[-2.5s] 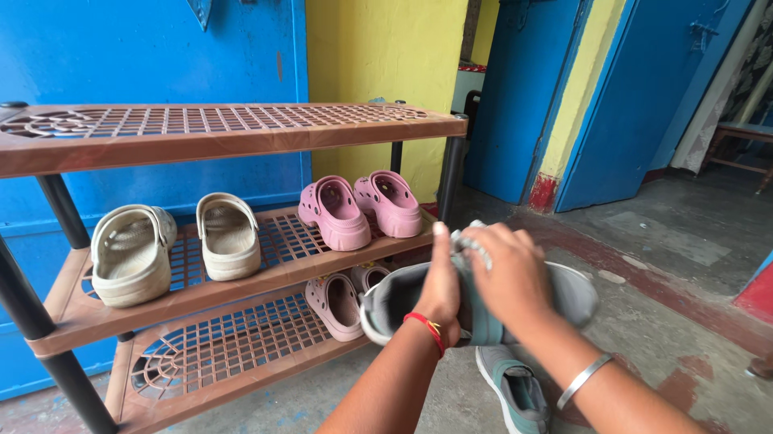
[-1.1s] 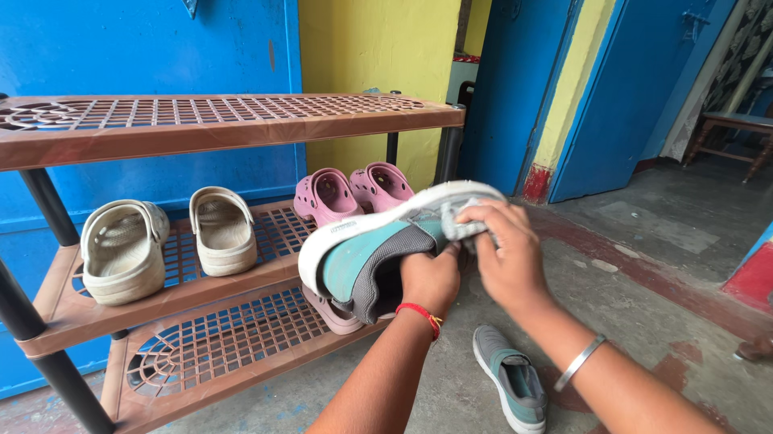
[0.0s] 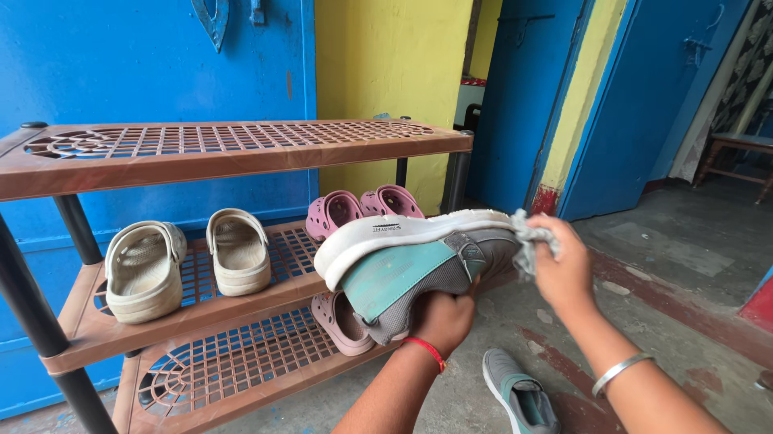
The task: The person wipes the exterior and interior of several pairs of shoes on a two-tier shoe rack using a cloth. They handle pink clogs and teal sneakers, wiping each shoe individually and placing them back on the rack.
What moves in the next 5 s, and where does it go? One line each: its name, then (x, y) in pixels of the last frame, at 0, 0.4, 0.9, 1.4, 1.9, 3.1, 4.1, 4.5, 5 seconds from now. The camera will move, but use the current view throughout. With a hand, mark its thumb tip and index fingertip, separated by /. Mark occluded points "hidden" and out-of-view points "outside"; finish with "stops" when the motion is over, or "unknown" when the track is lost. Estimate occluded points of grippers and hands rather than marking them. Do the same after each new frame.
teal and grey sneaker: (417, 263) (408, 256) (442, 275) (416, 251) (401, 250) (429, 259) (443, 292) (481, 285) (466, 287)
grey striped cloth: (529, 244) (502, 222) (537, 249) (466, 270) (444, 287) (474, 259) (502, 263) (551, 236) (538, 232)
left hand: (475, 280)/(464, 267) (474, 270)/(460, 260) (485, 320)/(471, 282) (431, 248)/(415, 245) (416, 249)/(415, 248) (441, 255)/(432, 253) (468, 248)/(498, 283) (501, 260)/(523, 269) (490, 258)/(505, 263)
right hand: (536, 238)/(524, 218) (519, 231)/(500, 212) (543, 235)/(534, 225) (469, 278)/(464, 257) (453, 280)/(448, 268) (481, 269)/(489, 257) (500, 266)/(507, 251) (556, 241)/(563, 224) (543, 232)/(553, 214)

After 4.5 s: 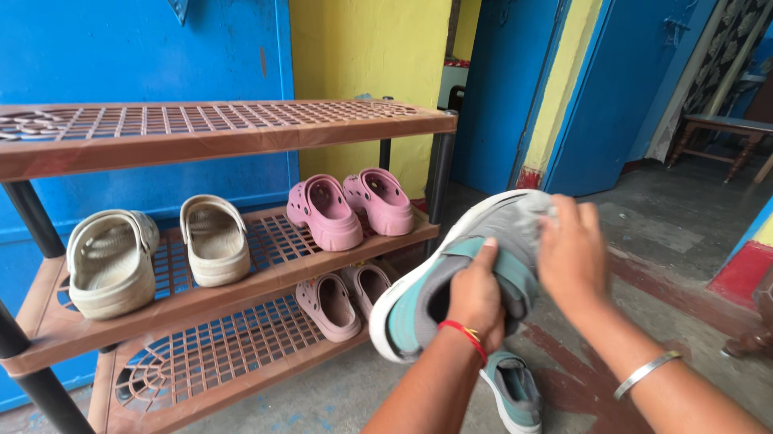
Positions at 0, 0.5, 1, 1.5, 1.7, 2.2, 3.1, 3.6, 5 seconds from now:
teal and grey sneaker: (465, 268) (450, 270) (415, 283) (418, 275) (427, 281) (420, 285) (449, 254) (430, 251) (503, 233)
grey striped cloth: (535, 217) (522, 213) (490, 235) (498, 241) (494, 230) (498, 237) (554, 261) (503, 212) (585, 229)
left hand: (485, 242)/(506, 250) (474, 240)/(489, 245) (447, 253)/(460, 262) (437, 238)/(459, 255) (441, 243)/(461, 254) (435, 245)/(455, 258) (412, 212)/(436, 228) (385, 236)/(416, 235) (470, 301)/(441, 214)
right hand: (540, 222)/(547, 204) (527, 212)/(537, 194) (504, 237)/(510, 220) (502, 243)/(507, 223) (497, 237)/(504, 220) (508, 237)/(515, 226) (558, 244)/(561, 222) (498, 207)/(508, 201) (573, 226)/(572, 233)

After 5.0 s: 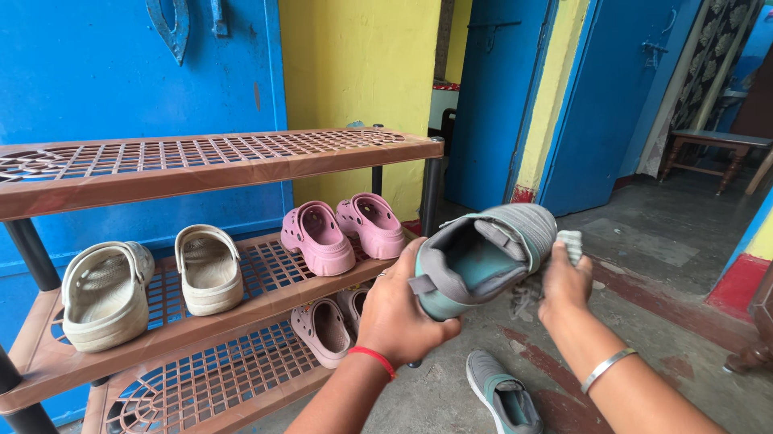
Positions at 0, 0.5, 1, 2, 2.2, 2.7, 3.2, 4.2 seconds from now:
teal and grey sneaker: (483, 253) (414, 230) (435, 245) (459, 293) (457, 293) (451, 286) (449, 274) (451, 272)
grey striped cloth: (568, 246) (478, 273) (448, 287) (459, 272) (468, 258) (465, 254) (496, 304) (492, 329)
left hand: (454, 321)/(424, 237) (411, 301)/(387, 229) (422, 311)/(413, 240) (430, 332)/(440, 270) (427, 332)/(447, 274) (422, 324)/(441, 264) (426, 330)/(437, 258) (416, 328)/(438, 266)
right hand: (556, 243)/(556, 250) (486, 230)/(466, 245) (437, 272)/(431, 277) (476, 296)/(449, 260) (485, 288)/(471, 254) (472, 283)/(477, 250) (477, 276)/(468, 278) (457, 289)/(443, 295)

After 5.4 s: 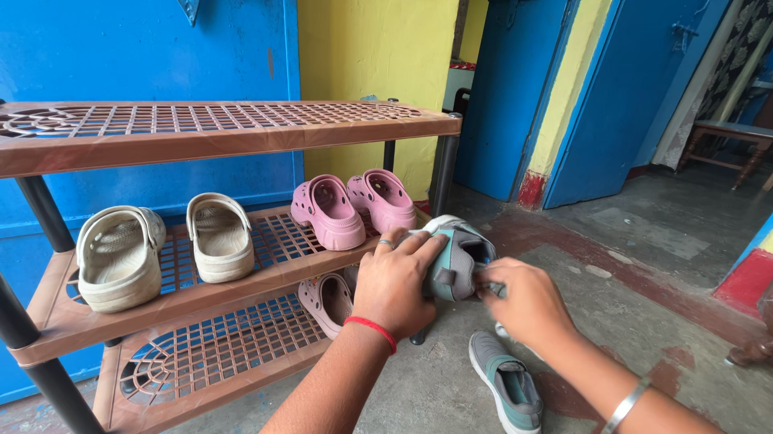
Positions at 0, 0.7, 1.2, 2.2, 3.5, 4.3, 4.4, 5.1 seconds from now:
teal and grey sneaker: (454, 256) (449, 263) (445, 245) (452, 260) (449, 308) (432, 266) (434, 262) (426, 248)
grey striped cloth: (495, 293) (496, 269) (494, 281) (450, 298) (460, 260) (471, 263) (480, 266) (486, 253)
left hand: (422, 300)/(441, 236) (423, 308)/(435, 243) (402, 283)/(406, 223) (418, 301)/(421, 239) (424, 317)/(439, 224) (427, 289)/(394, 228) (420, 288)/(391, 234) (414, 277)/(390, 233)
right hand: (487, 292)/(480, 282) (506, 267)/(501, 247) (502, 273)/(494, 249) (434, 291)/(454, 263) (454, 264)/(455, 255) (480, 299)/(459, 284) (486, 294)/(462, 282) (492, 281)/(475, 275)

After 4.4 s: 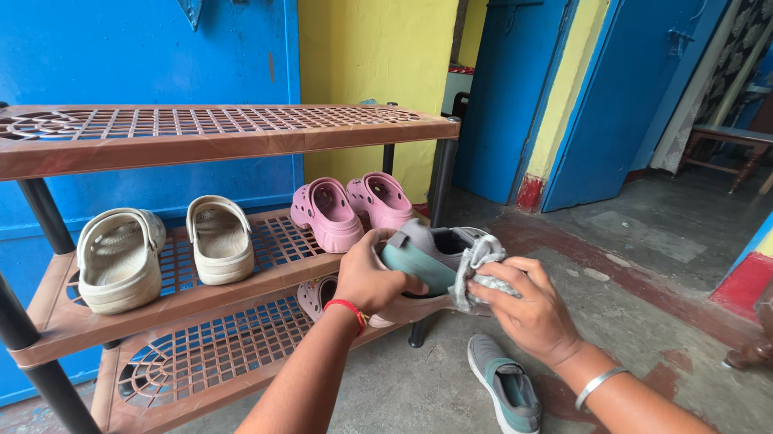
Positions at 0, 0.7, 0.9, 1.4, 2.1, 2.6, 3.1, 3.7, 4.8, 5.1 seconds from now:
teal and grey sneaker: (435, 265) (426, 252) (429, 244) (406, 259) (238, 386) (173, 360) (180, 355) (186, 368) stops
teal and grey sneaker: (504, 383) (504, 383) (504, 383) (504, 383) (504, 383) (504, 383) (504, 383) (504, 383) (488, 286) (472, 277)
grey striped cloth: (481, 270) (486, 257) (516, 248) (499, 298) (345, 349) (269, 315) (313, 328) (559, 381) (485, 391) (498, 385)
left hand: (421, 292)/(392, 238) (415, 281)/(391, 237) (406, 280)/(385, 233) (385, 302)/(381, 238) outside/(235, 384) (207, 392)/(184, 377) (219, 385)/(183, 351) (466, 376)/(443, 332) (463, 279)/(468, 298) (445, 262)/(435, 265)
right hand: (487, 297)/(463, 285) (493, 285)/(475, 279) (520, 261)/(513, 254) (482, 254)/(478, 256) (278, 369)/(280, 350) (202, 331)/(213, 310) (311, 344)/(315, 327) (559, 374)/(554, 360) (486, 372)/(489, 352) (491, 378)/(472, 322)

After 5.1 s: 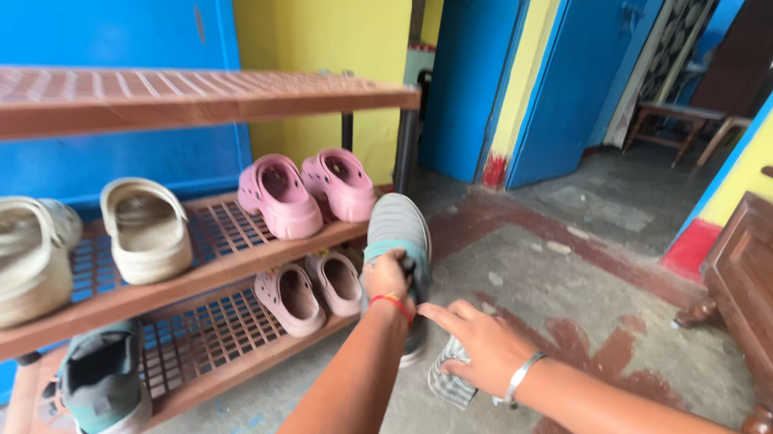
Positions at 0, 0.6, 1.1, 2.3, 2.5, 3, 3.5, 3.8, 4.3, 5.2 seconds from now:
teal and grey sneaker: (396, 259) (410, 295) (389, 270) (394, 290) (379, 262) (372, 267) (367, 242) (403, 259) (385, 284) (378, 286)
grey striped cloth: (451, 374) (454, 236) (490, 245) (453, 237) (391, 252) (396, 251) (412, 295) (472, 255) (436, 293) (429, 259)
left hand: (399, 248)/(388, 253) (432, 292)/(432, 285) (437, 300)/(436, 266) (415, 262)/(412, 257) (369, 240)/(373, 256) (353, 251)/(359, 259) (344, 226)/(346, 226) (391, 252)/(381, 259) (381, 262)/(366, 273) (445, 317)/(451, 308)
right hand: (443, 367)/(423, 310) (456, 233)/(450, 216) (475, 216)/(473, 205) (458, 231)/(453, 217) (397, 271)/(391, 251) (398, 279)/(391, 258) (414, 284)/(414, 268) (478, 233)/(484, 219) (435, 269)/(440, 256) (451, 268)/(424, 255)

